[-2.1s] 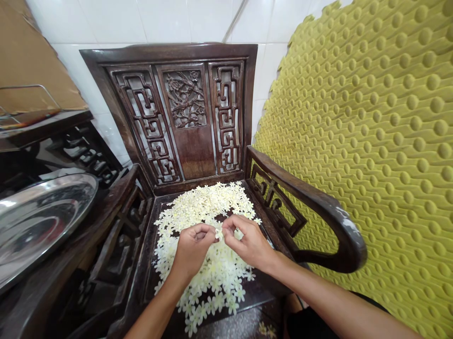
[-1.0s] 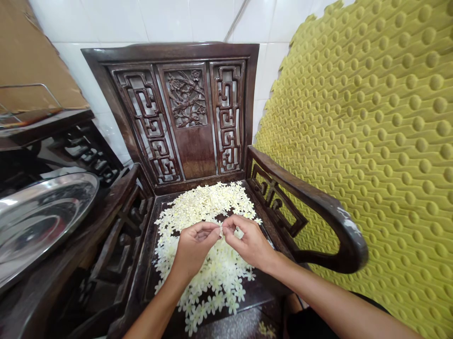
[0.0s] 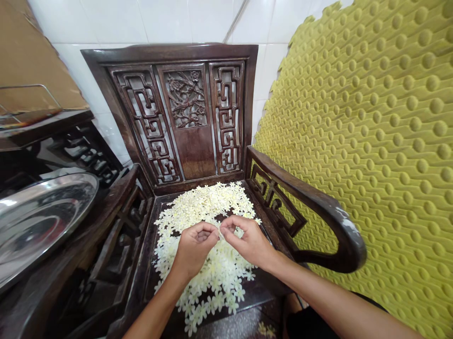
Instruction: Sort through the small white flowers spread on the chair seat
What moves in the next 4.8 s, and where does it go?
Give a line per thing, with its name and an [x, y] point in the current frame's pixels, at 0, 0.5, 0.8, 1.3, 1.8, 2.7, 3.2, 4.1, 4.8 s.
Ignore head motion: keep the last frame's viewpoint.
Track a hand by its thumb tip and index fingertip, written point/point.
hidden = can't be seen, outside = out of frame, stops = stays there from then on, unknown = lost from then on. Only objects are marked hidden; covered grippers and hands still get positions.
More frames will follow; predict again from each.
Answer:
left hand: [219, 232]/[220, 236] [220, 233]/[221, 236] [219, 232]/[219, 236] [218, 234]/[218, 238] [217, 234]/[217, 238] [218, 235]/[218, 237] [220, 236]/[220, 238] [206, 233]/[209, 233] [206, 247]/[210, 240]
right hand: [224, 229]/[222, 233] [226, 232]/[224, 235] [225, 230]/[223, 234] [223, 231]/[221, 235] [222, 231]/[221, 234] [223, 230]/[221, 234] [226, 233]/[224, 237] [235, 225]/[232, 228] [242, 215]/[235, 211]

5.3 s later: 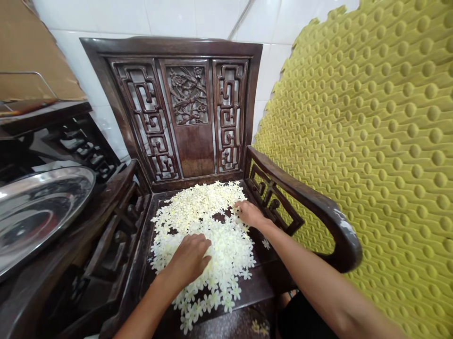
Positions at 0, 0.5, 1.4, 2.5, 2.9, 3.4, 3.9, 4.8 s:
small white layered flower: hidden [231, 210] [215, 224] [213, 221] [216, 224] [213, 224] [218, 233] [213, 232]
right hand: [240, 212]/[236, 207] [230, 213]/[231, 209] [217, 223]/[218, 230] [215, 227]/[213, 221] [218, 228]/[217, 229] [217, 228]/[218, 220] [220, 236]/[219, 236] [217, 242]/[210, 229]

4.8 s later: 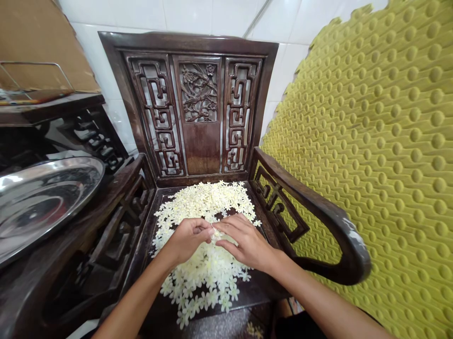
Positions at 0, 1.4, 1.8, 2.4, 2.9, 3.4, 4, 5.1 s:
small white layered flower: [215, 232] [217, 235] [222, 237] [219, 235] [218, 224] stops
left hand: [217, 230]/[215, 236] [221, 235]/[217, 240] [222, 235]/[219, 243] [221, 231]/[220, 238] [217, 224]/[218, 227] [220, 227]/[221, 226] [221, 227]/[221, 226] [221, 236]/[229, 232]
right hand: [219, 241]/[213, 229] [221, 239]/[214, 231] [221, 241]/[221, 241] [218, 239]/[220, 238] [223, 228]/[223, 228] [217, 228]/[220, 226] [226, 225]/[223, 231] [224, 219]/[223, 234]

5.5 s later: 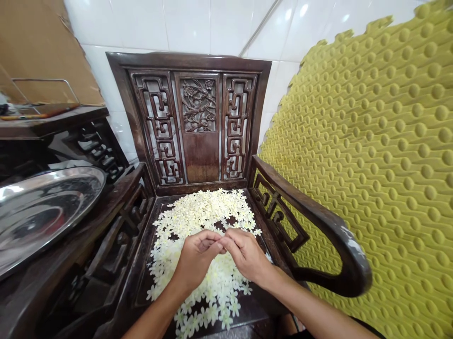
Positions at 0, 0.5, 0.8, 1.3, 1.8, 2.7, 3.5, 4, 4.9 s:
small white layered flower: [221, 239] [226, 241] [218, 229] [218, 231] [217, 229] [220, 235] [223, 233] [222, 235] [222, 237]
left hand: [227, 242]/[226, 242] [226, 238]/[225, 241] [216, 231]/[214, 233] [216, 231]/[214, 229] [220, 234]/[217, 230] [224, 240]/[222, 239] [226, 241]/[222, 237] [225, 244]/[220, 239] [222, 242]/[222, 243]
right hand: [222, 237]/[228, 253] [230, 224]/[232, 252] [228, 227]/[222, 232] [224, 236]/[220, 234] [226, 236]/[220, 233] [224, 235]/[220, 237] [228, 234]/[226, 240] [227, 237]/[224, 242] [228, 239]/[224, 243]

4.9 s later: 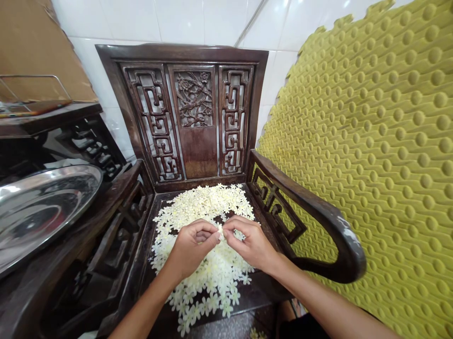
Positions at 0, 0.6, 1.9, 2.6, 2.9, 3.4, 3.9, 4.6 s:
left hand: [221, 235]/[220, 236] [216, 235]/[221, 237] [217, 230]/[218, 231] [217, 230]/[220, 227] [216, 229]/[220, 227] [218, 228]/[220, 228] [218, 230]/[221, 229] [218, 235]/[225, 232]

